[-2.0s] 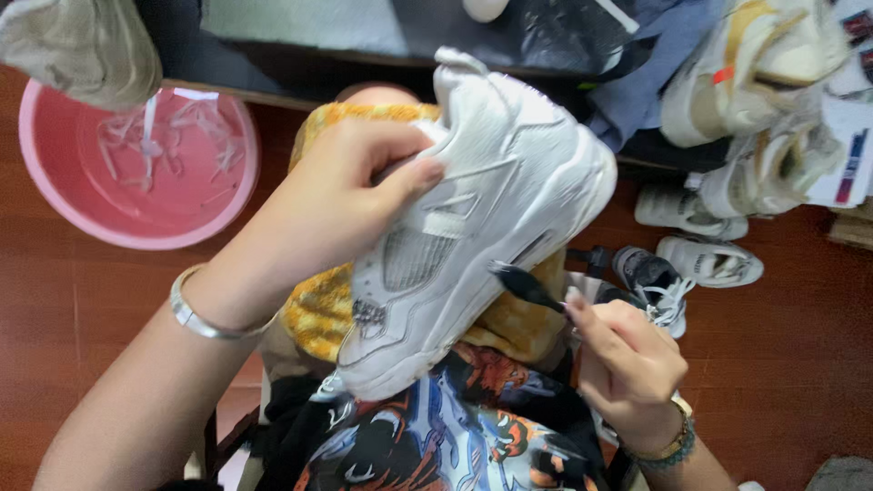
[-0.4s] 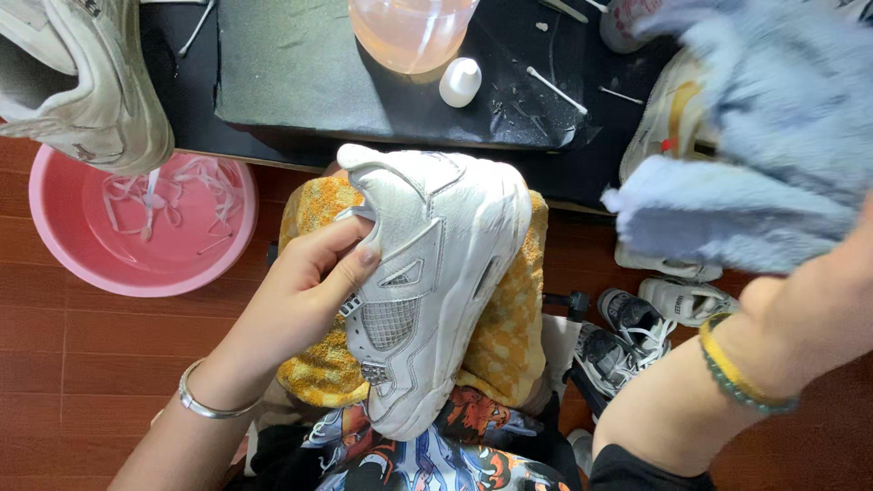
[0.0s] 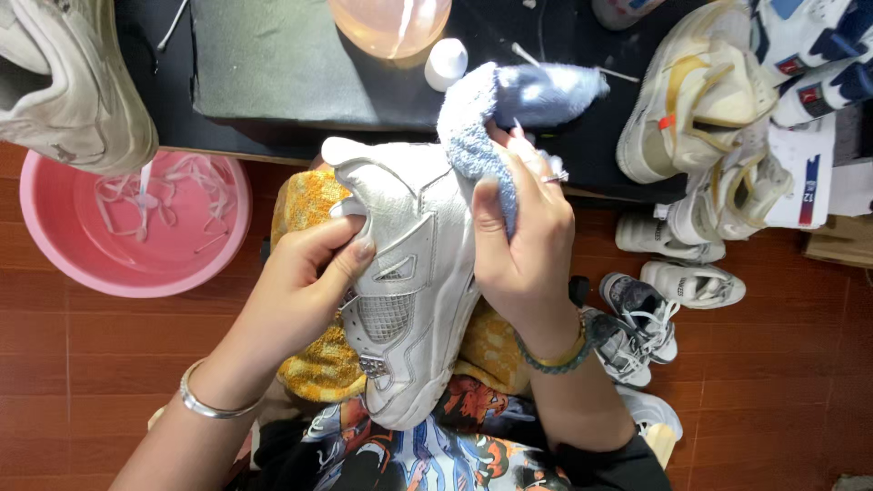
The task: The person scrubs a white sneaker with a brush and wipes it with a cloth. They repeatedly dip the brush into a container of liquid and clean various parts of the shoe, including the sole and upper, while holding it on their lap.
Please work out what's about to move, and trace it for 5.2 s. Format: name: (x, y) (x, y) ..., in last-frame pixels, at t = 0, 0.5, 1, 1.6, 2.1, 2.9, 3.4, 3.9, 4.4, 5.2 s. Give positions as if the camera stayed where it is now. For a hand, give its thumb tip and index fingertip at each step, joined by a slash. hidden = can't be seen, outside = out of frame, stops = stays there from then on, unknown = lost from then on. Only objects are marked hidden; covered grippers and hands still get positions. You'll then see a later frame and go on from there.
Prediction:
white leather sneaker: (413, 273) (402, 271) (407, 259) (405, 266) (395, 275) (405, 252) (411, 272) (394, 270) (412, 273) (375, 297)
light blue cloth: (502, 116) (495, 168) (515, 237) (594, 238) (454, 192) (442, 290) (530, 339) (418, 284) (610, 284) (618, 69)
left hand: (369, 249)/(370, 265) (368, 251)/(381, 247) (360, 236)/(364, 254) (352, 252)/(375, 243) (370, 266)/(388, 266) (371, 243)/(391, 229) (354, 230)/(385, 202) (365, 235)/(382, 208) (347, 232)/(364, 223) (299, 258)/(322, 244)
right hand: (484, 183)/(487, 135) (445, 272)/(462, 228) (588, 338)/(569, 304) (751, 237)/(680, 187) (410, 249)/(422, 186) (409, 395)/(400, 355) (629, 336)/(573, 296) (416, 316)/(418, 290) (643, 251)/(647, 217) (614, 65)/(646, 48)

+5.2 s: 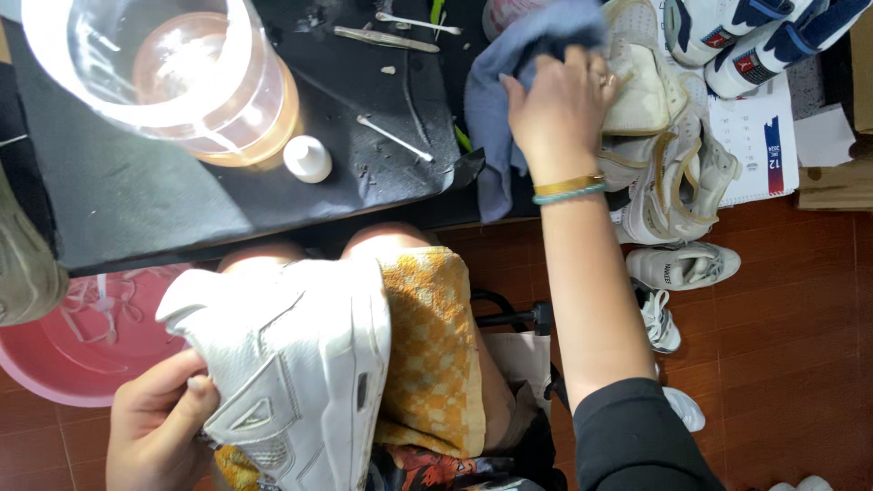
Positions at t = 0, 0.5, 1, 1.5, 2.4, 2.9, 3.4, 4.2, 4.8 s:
white leather sneaker: (300, 389) (284, 386) (298, 382) (330, 364) (306, 385) (287, 390) (323, 365) (330, 363) (320, 368)
black and purple toothbrush: hidden hidden hidden (510, 114) (416, 367) (388, 381) (364, 413) (389, 401) (356, 424)
light blue cloth: (511, 82) (529, 67) stops
left hand: (203, 379)/(232, 351) (196, 384)/(220, 361) (211, 378)/(241, 352) (243, 374)/(260, 352) (254, 421)/(263, 365) (233, 422)/(235, 356) (238, 410)/(249, 347) (234, 418)/(244, 351) (224, 418)/(238, 354)
right hand: (506, 78)/(535, 54) (440, 61)/(432, 47) (434, 86)/(440, 35) (518, 141)/(523, 129) (442, 364)/(419, 345) (432, 381)/(377, 374) (433, 434)/(375, 398) (439, 421)/(382, 394) (427, 411)/(373, 400)

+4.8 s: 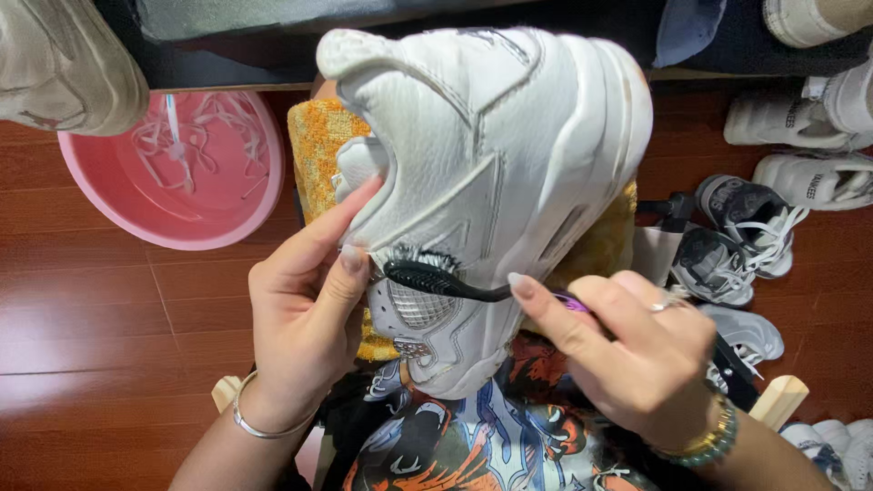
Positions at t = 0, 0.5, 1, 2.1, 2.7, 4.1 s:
white leather sneaker: (477, 211) (487, 208) (490, 199) (422, 213) (417, 203) (436, 198)
black and purple toothbrush: (502, 292) (520, 278) (553, 256) (558, 84) (531, 113) (643, 1)
left hand: (364, 246)/(375, 180) (367, 249)/(385, 190) (356, 247)/(382, 186) (346, 134)/(396, 107) (357, 147)/(403, 116) (363, 145)/(409, 111)
right hand: (588, 293)/(543, 261) (606, 293)/(557, 249) (602, 290)/(559, 238) (663, 15)/(609, 26) (631, 59)/(593, 54) outside

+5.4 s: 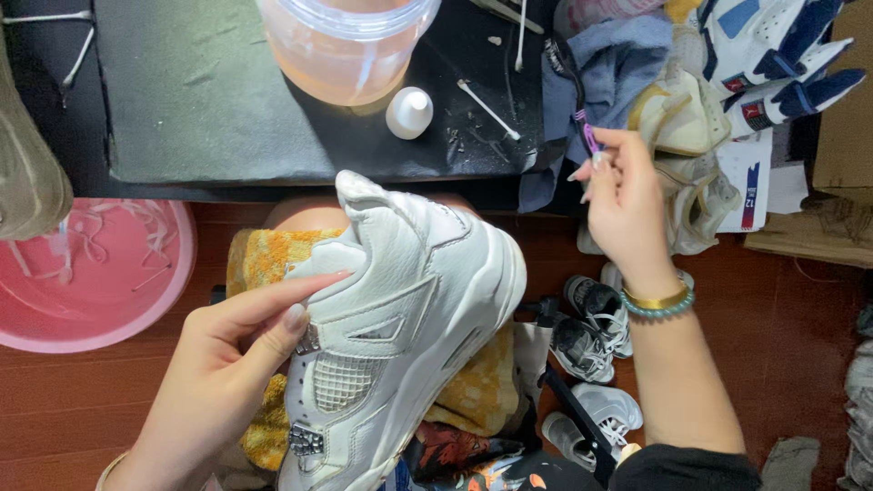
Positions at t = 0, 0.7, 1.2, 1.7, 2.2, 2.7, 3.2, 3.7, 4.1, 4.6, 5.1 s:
white leather sneaker: (389, 341) (391, 343) (378, 349) (364, 388) (386, 352) (379, 379) (395, 350) (385, 366) (392, 356) (382, 351) (396, 349)
light blue cloth: (607, 85) (595, 86) (616, 280) (412, 236) (504, 200) (435, 213) (604, 167) (543, 184) stops
left hand: (307, 317)/(339, 287) (306, 315)/(336, 285) (310, 322)/(349, 286) (312, 332)/(336, 280) (301, 336)/(339, 290) (305, 337)/(339, 283) (305, 333)/(342, 286) (249, 381)/(338, 317) (360, 452)/(364, 433) (342, 439)/(359, 417) (343, 410)/(351, 391)
right hand: (598, 160)/(593, 140) (556, 130)/(577, 102) (632, 329)/(663, 296) (347, 319)/(382, 286) (514, 145)/(560, 150) (383, 287)/(412, 257) (670, 158)/(681, 150) (619, 175)/(653, 145) (370, 461)/(371, 416) (390, 457)/(413, 398) (439, 455)/(462, 416)

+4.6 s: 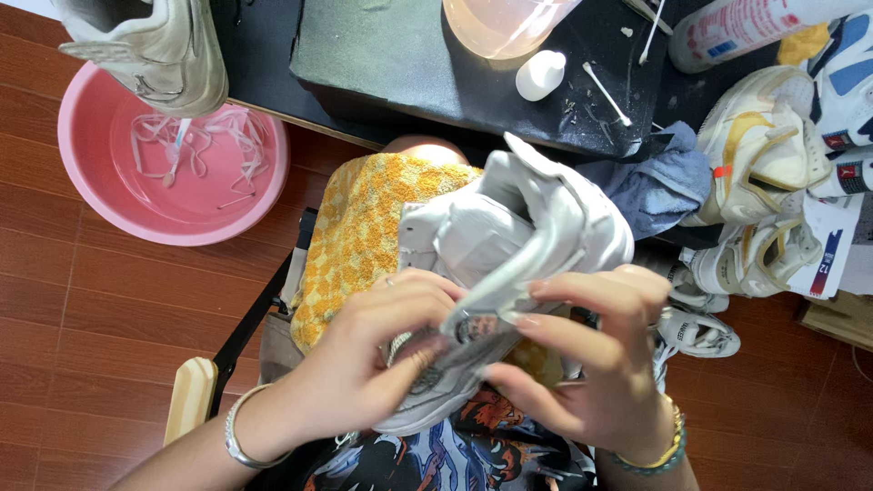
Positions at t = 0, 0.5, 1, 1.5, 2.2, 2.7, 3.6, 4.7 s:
white leather sneaker: (498, 280) (509, 284) (497, 284) (500, 279) (503, 271) (503, 267) (476, 269) (481, 250)
light blue cloth: (652, 185) (652, 185) (652, 185) (652, 185) (652, 185) (652, 185) (731, 206) (645, 125)
left hand: (436, 351)/(460, 334) (444, 326)/(455, 312) (418, 293)/(412, 303) (419, 294)/(412, 307) (510, 358)/(542, 306) (504, 344)/(549, 305) (485, 357)/(546, 318) (485, 338)/(549, 279)
right hand: (482, 375)/(529, 320) (531, 384)/(563, 354) (546, 344)/(570, 322) (537, 356)/(567, 335) (514, 396)/(545, 321) (703, 238)/(717, 218) (643, 280)/(707, 256) (704, 190)/(648, 172)

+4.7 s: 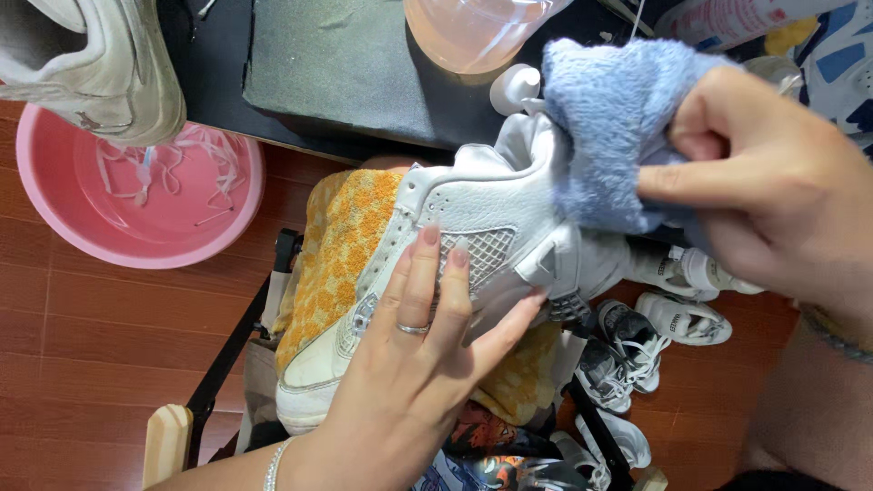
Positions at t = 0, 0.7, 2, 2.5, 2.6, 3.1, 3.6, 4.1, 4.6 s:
white leather sneaker: (464, 266) (462, 274) (439, 282) (458, 275) (456, 277) (479, 300) (473, 286) (410, 292) (353, 300)
light blue cloth: (630, 130) (621, 98) (574, 199) (750, 169) (756, 185) (708, 161) (734, 165) (778, 177) (778, 177)
left hand: (471, 357)/(534, 296) (466, 371)/(515, 305) (470, 388)/(512, 312) (456, 357)/(541, 304) (491, 391)/(536, 314) (444, 290)/(402, 175) (408, 265)/(418, 189) (347, 301)/(338, 236) (303, 302)/(296, 239)
right hand: (692, 197)/(635, 180) (629, 222)/(576, 195) (600, 319)/(573, 316) (778, 254)/(768, 229) (786, 260)/(772, 234) (690, 193)/(678, 171) (647, 180)/(657, 163) (682, 102)/(707, 75) outside

